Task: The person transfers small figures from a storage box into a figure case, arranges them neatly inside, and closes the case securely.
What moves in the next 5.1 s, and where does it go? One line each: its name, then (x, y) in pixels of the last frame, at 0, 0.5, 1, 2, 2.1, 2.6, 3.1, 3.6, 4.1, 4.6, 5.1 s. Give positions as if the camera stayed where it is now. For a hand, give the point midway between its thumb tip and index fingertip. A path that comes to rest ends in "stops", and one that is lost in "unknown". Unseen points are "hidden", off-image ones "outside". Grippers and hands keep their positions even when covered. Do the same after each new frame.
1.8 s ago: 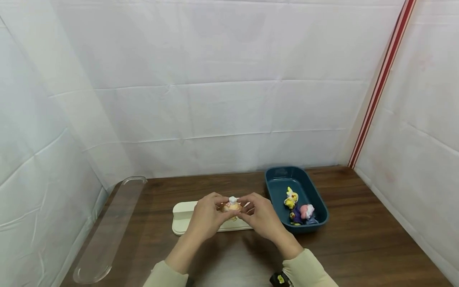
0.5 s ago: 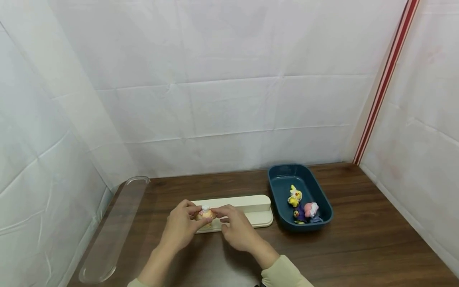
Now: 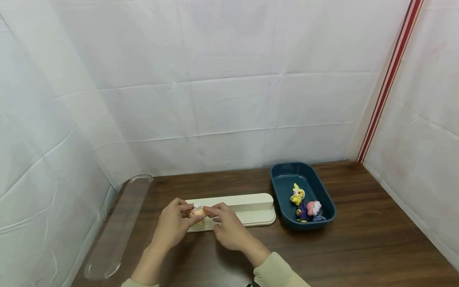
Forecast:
left hand: (196, 209) (190, 211) (189, 210) (192, 201) (193, 200) (205, 194) (220, 194) (238, 194) (256, 196) (265, 196) (279, 196)
right hand: (207, 212) (201, 215) (200, 215) (201, 211) (201, 209) (213, 204) (229, 197) (244, 196) (258, 196) (273, 194) (288, 192)

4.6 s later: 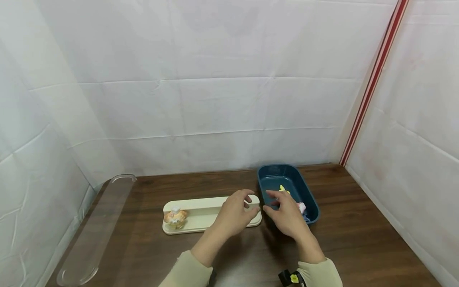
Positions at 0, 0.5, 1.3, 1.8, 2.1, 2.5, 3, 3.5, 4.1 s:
purple-hooded yellow figurine: (288, 213) (288, 213) (288, 213) (288, 213) (288, 212) (288, 210) (289, 208) (288, 207) (285, 201)
left hand: (252, 197) (266, 197) (280, 200) (282, 205) (281, 211) (279, 212) (280, 211) (283, 208) (282, 198)
right hand: (259, 196) (274, 193) (285, 195) (285, 199) (282, 201) (280, 200) (280, 200) (279, 195) (280, 187)

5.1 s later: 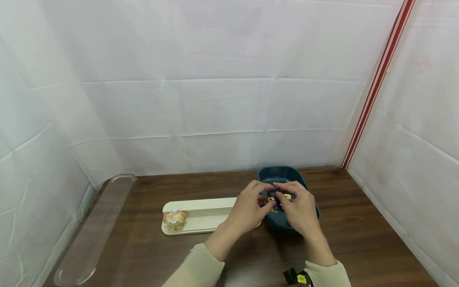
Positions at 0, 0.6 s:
purple-hooded yellow figurine: (273, 199) (261, 198)
left hand: (268, 193) (257, 193)
right hand: (269, 186) (257, 189)

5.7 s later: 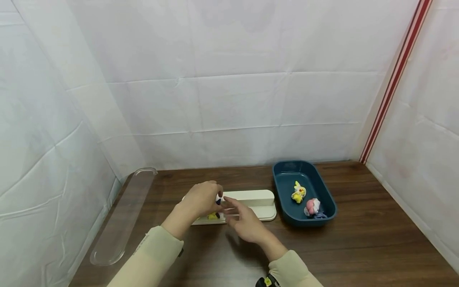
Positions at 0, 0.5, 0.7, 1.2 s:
left hand: (219, 202) (231, 192) (236, 192) (249, 189)
right hand: (220, 203) (233, 196) (239, 193) (258, 190)

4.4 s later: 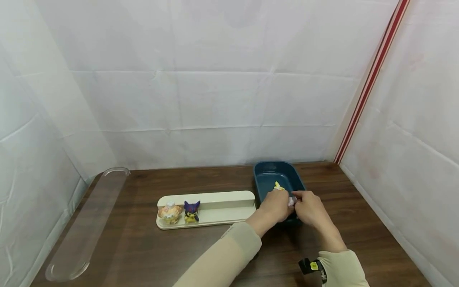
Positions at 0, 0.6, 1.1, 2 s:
pink and white figurine: (292, 202) (289, 197) (282, 196) (268, 197)
left hand: (283, 202) (282, 198) (276, 196) (264, 193)
right hand: (288, 194) (286, 191) (280, 189) (266, 189)

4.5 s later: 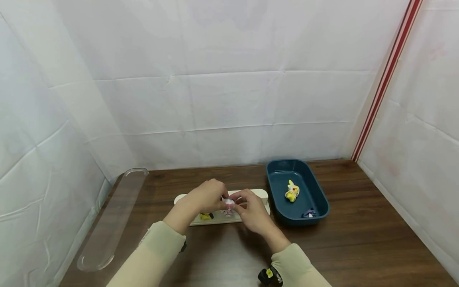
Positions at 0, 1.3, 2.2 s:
left hand: (225, 202) (222, 202) (232, 194)

